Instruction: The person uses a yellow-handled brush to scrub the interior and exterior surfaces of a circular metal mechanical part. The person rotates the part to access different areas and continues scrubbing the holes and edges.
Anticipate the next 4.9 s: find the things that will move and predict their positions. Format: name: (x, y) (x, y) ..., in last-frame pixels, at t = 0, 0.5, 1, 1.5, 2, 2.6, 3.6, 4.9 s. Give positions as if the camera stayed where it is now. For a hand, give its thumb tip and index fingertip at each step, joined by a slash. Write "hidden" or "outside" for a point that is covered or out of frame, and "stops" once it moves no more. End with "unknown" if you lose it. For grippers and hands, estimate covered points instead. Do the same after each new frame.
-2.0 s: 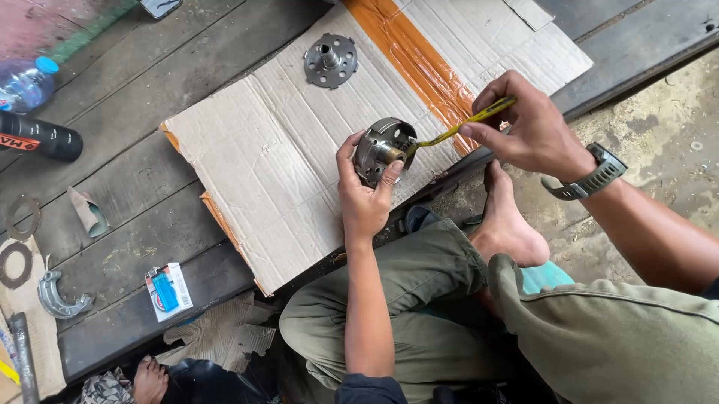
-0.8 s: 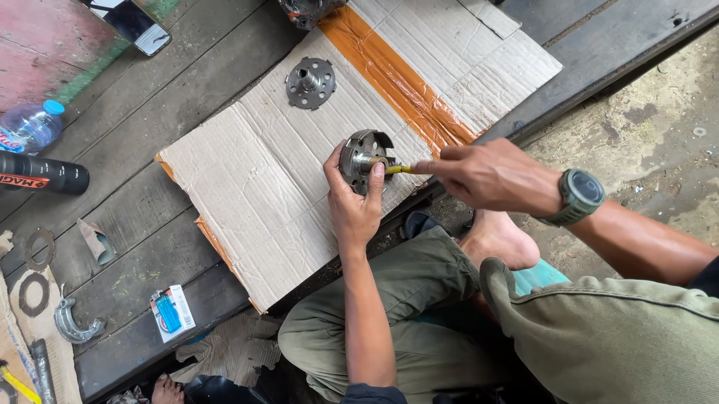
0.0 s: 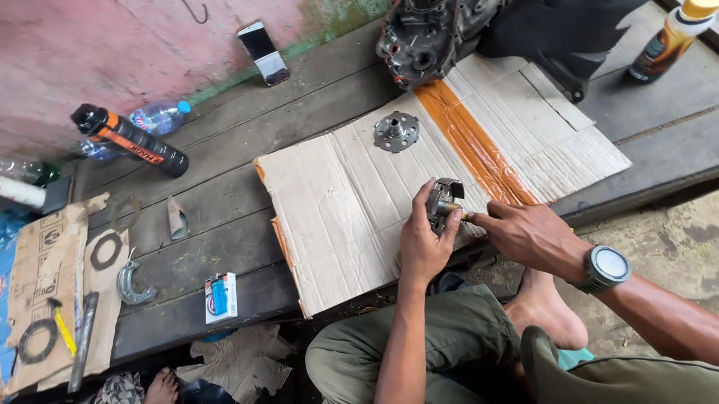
left hand: (460, 210)/(433, 177) (463, 211)/(438, 178) (460, 211)/(434, 180) (459, 209)/(433, 177) (460, 209)/(434, 179) (462, 212)/(432, 178) (449, 215)/(415, 185) (449, 208)/(415, 178)

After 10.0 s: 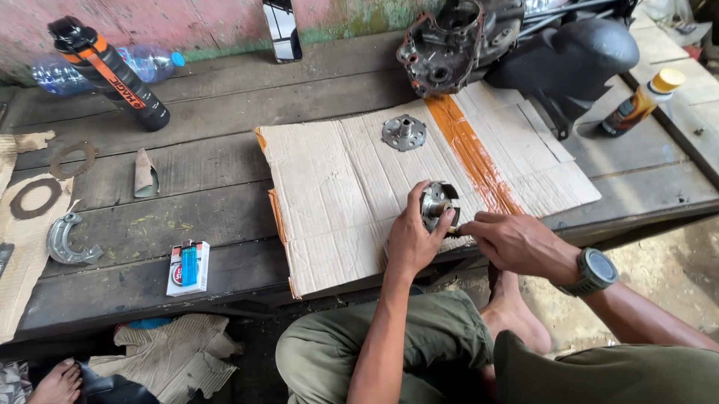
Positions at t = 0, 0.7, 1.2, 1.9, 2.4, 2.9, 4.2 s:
yellow-handled brush: (458, 230) (481, 219) (484, 212) (478, 215) (478, 204) (469, 208) (459, 211)
left hand: (455, 212)/(430, 181) (453, 219)/(418, 193) (446, 207)/(413, 182) (460, 211)/(429, 181) stops
right hand: (477, 240)/(469, 240) (495, 220)/(478, 217) (484, 220)/(481, 214) (480, 221)/(486, 226) (478, 212)/(487, 219) (475, 214)/(481, 217) (464, 224)/(467, 224)

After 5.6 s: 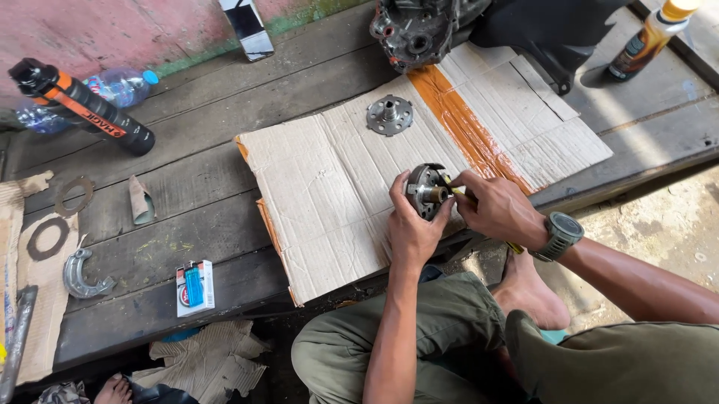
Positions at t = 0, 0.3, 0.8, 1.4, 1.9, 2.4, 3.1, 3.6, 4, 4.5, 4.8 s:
left hand: (456, 199)/(408, 170) (455, 202)/(411, 172) (455, 201)/(413, 171) (454, 202)/(414, 170) (454, 198)/(416, 166) (446, 204)/(411, 164) stops
right hand: (457, 200)/(459, 190) (461, 207)/(461, 199) (463, 205)/(458, 198) (462, 202)/(461, 197) (463, 203)/(462, 199) (465, 213)/(461, 203) (463, 206)/(461, 210) (467, 207)/(467, 209) (468, 203)/(455, 196) (471, 199)/(456, 193) (473, 200)/(459, 193)

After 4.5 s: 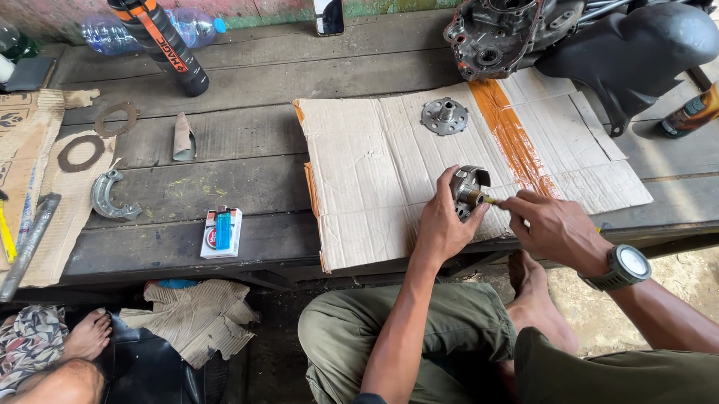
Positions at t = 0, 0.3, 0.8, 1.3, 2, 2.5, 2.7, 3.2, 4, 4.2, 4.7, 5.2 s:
yellow-handled brush: (497, 202) (498, 202) (499, 207) (500, 204) (513, 209) (506, 207) (504, 206) (505, 197) (504, 191) (501, 200) (491, 199) (495, 202)
right hand: (512, 211)/(497, 202) (515, 212)/(501, 203) (512, 222)/(517, 228) (513, 222)/(514, 228) (517, 220)/(509, 213) (516, 217)/(504, 209) (521, 213)/(498, 201) (518, 208)/(519, 213) (516, 208)/(516, 214) (510, 212)/(508, 211) (491, 206)/(488, 206) (498, 210)/(497, 210)

